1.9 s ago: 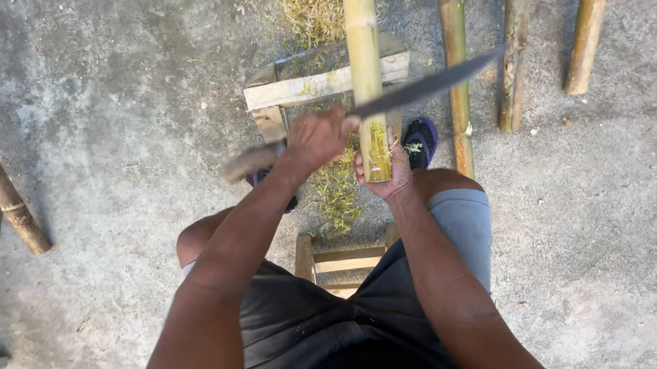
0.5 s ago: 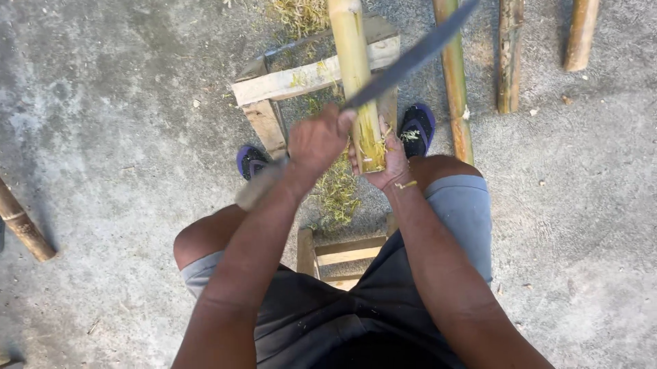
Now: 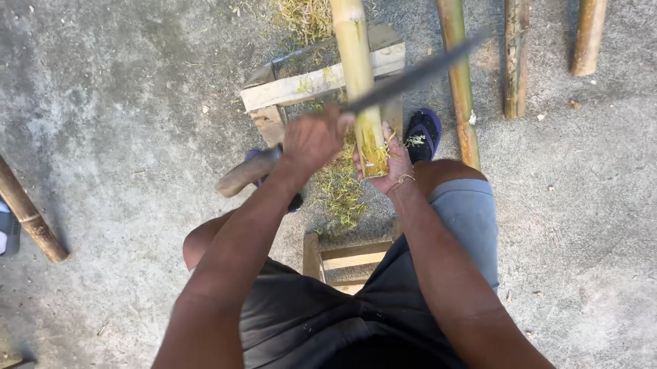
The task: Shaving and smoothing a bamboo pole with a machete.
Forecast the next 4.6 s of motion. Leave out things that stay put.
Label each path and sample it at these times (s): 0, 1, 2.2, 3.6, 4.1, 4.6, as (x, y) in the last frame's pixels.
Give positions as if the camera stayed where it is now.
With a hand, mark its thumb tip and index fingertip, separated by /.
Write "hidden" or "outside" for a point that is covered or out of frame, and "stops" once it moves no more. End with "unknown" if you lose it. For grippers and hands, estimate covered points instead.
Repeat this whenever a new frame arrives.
machete with wooden handle: (359, 106) (341, 72) (362, 106) (376, 133) (384, 122) (369, 107)
pale shaved bamboo pole: (355, 67) (358, 75) (360, 70) (366, 60) stops
left hand: (353, 114)/(334, 120) (340, 90)/(325, 99) (351, 118)/(335, 127) (369, 143)/(354, 140) (362, 138)/(345, 146) (354, 115)/(338, 132)

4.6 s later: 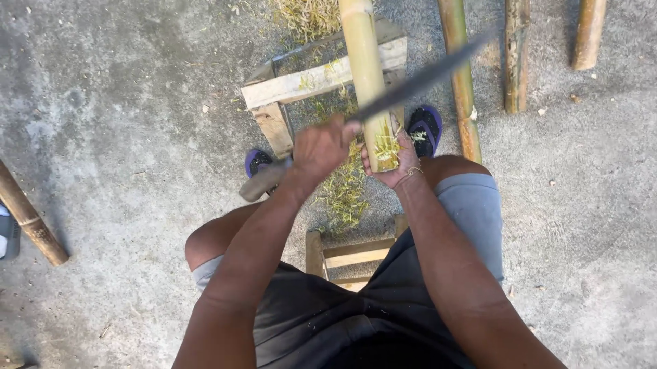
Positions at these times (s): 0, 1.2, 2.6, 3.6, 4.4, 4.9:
machete with wooden handle: (369, 111) (376, 137) (359, 115) (346, 86) (259, 171) (261, 191)
pale shaved bamboo pole: (365, 66) (358, 63) (353, 61) (344, 54) (316, 64) (320, 83)
left hand: (354, 119)/(338, 136) (367, 140)/(349, 144) (354, 120)/(334, 126) (340, 95)/(323, 103) (256, 149)/(264, 148) (263, 198)/(272, 201)
right hand: (400, 124)/(368, 131) (394, 123)/(372, 125) (389, 117)/(362, 124) (387, 125)/(367, 122) (338, 170)/(338, 160) (339, 185)/(345, 172)

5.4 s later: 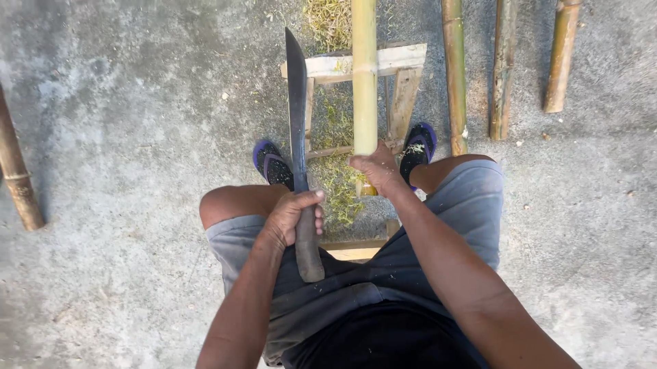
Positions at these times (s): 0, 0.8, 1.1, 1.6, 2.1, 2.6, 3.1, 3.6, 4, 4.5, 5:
machete with wooden handle: (299, 156) (336, 127) (327, 140) (390, 111) (393, 98) (392, 91) (382, 94) (389, 84) (386, 80) (385, 75) (388, 88)
pale shaved bamboo pole: (364, 77) (358, 58) (375, 40) (392, 51) (393, 55) (391, 57) (390, 60) (390, 63) (389, 63) (388, 62) (386, 68)
left hand: (319, 190)/(320, 201) (336, 177)/(317, 179) (332, 190)/(316, 192) (356, 141)/(333, 151) (378, 111)/(341, 114) (373, 100)/(337, 105) (366, 101)/(330, 110) (369, 90)/(333, 100) (369, 89)/(331, 95) (366, 83)/(332, 95) (370, 96)/(333, 97)
right hand: (349, 161)/(357, 145) (352, 166)/(367, 147) (359, 144)/(379, 124) (374, 150)/(403, 112) (384, 150)/(404, 115) (383, 150)/(404, 116) (381, 155)/(402, 119) (381, 156)/(399, 123) (380, 158)/(394, 124) (380, 159)/(398, 126) (378, 160)/(396, 130)

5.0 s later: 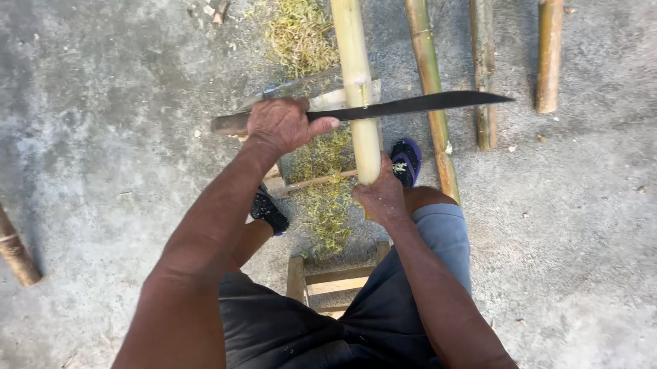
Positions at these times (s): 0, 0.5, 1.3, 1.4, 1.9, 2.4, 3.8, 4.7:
machete with wooden handle: (359, 113) (360, 112) (353, 114) (346, 101) (333, 103) (323, 80) (358, 130) (350, 118)
left hand: (338, 128)/(301, 125) (339, 141)/(324, 125) (355, 126)/(320, 130) (347, 115)/(308, 122) (342, 121)/(304, 128) (318, 102)/(286, 120) (362, 139)/(326, 145) (344, 124)/(311, 137)

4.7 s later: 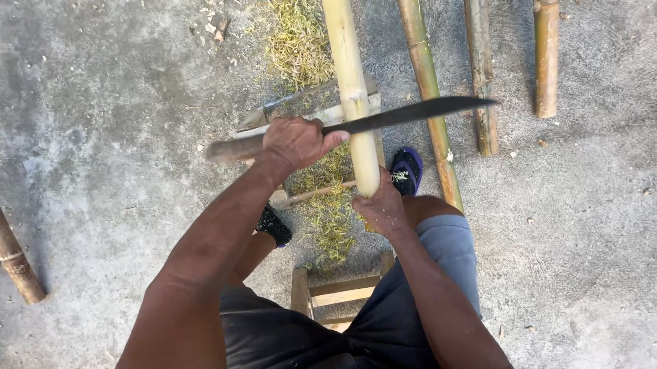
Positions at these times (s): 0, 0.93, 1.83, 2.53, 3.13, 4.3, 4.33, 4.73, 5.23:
machete with wooden handle: (350, 127) (351, 121) (320, 89) (342, 127) (283, 181) (278, 219) (278, 218) (280, 229) (276, 199)
pale shaved bamboo pole: (353, 96) (354, 95) (352, 96) (348, 96) (368, 96) (362, 75) (363, 73) (381, 99) (369, 114)
left hand: (344, 133)/(312, 146) (344, 134)/(315, 150) (319, 102)/(288, 122) (345, 139)/(313, 152) (297, 155)/(294, 160) (297, 228)/(305, 226) (298, 228)/(306, 227) (306, 251)/(311, 248) (294, 213)/(300, 224)
right hand: (357, 198)/(371, 165) (357, 199)/(373, 165) (357, 199)/(377, 165) (354, 201)/(373, 168) (364, 194)/(381, 175) (356, 108)/(380, 76) (355, 96)/(381, 63) (349, 17)/outside (360, 151)/(393, 116)

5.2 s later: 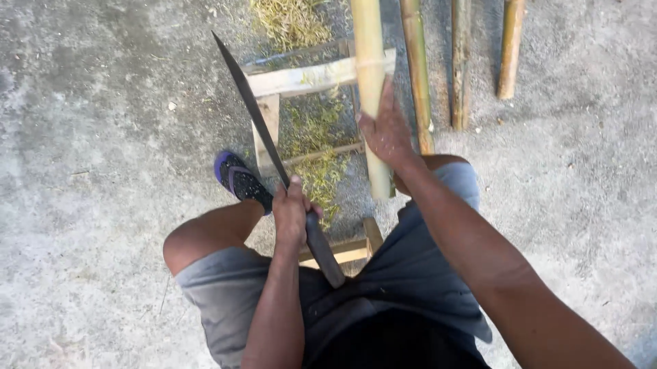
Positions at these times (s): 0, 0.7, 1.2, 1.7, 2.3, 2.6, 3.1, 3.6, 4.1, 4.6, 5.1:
machete with wooden handle: (278, 164) (265, 143) (278, 134) (399, 126) (397, 106) (396, 91) (395, 94) (442, 139) (391, 93) (439, 142) (428, 122)
pale shaved bamboo pole: (372, 80) (377, 98) (400, 97) (396, 85) (381, 79) (390, 76) (386, 75) (386, 80) (382, 73) (389, 79) (385, 78)
left hand: (298, 177)/(303, 190) (272, 163)/(287, 168) (289, 167)/(309, 174) (377, 147)/(370, 161) (374, 122)/(350, 134) (378, 110)/(350, 124) (382, 123)/(354, 135) (390, 159)/(365, 157) (379, 127)/(355, 143) (390, 166)/(357, 171) (386, 153)/(355, 162)
right hand: (361, 117)/(394, 82) (407, 118)/(372, 127) (422, 117)/(386, 130) (416, 116)/(393, 112) (408, 116)/(379, 113) (418, 106)/(383, 104) (415, 103)/(385, 95) (415, 94)/(380, 85) (409, 96)/(376, 84) (416, 93)/(390, 68) (415, 84)/(391, 61)

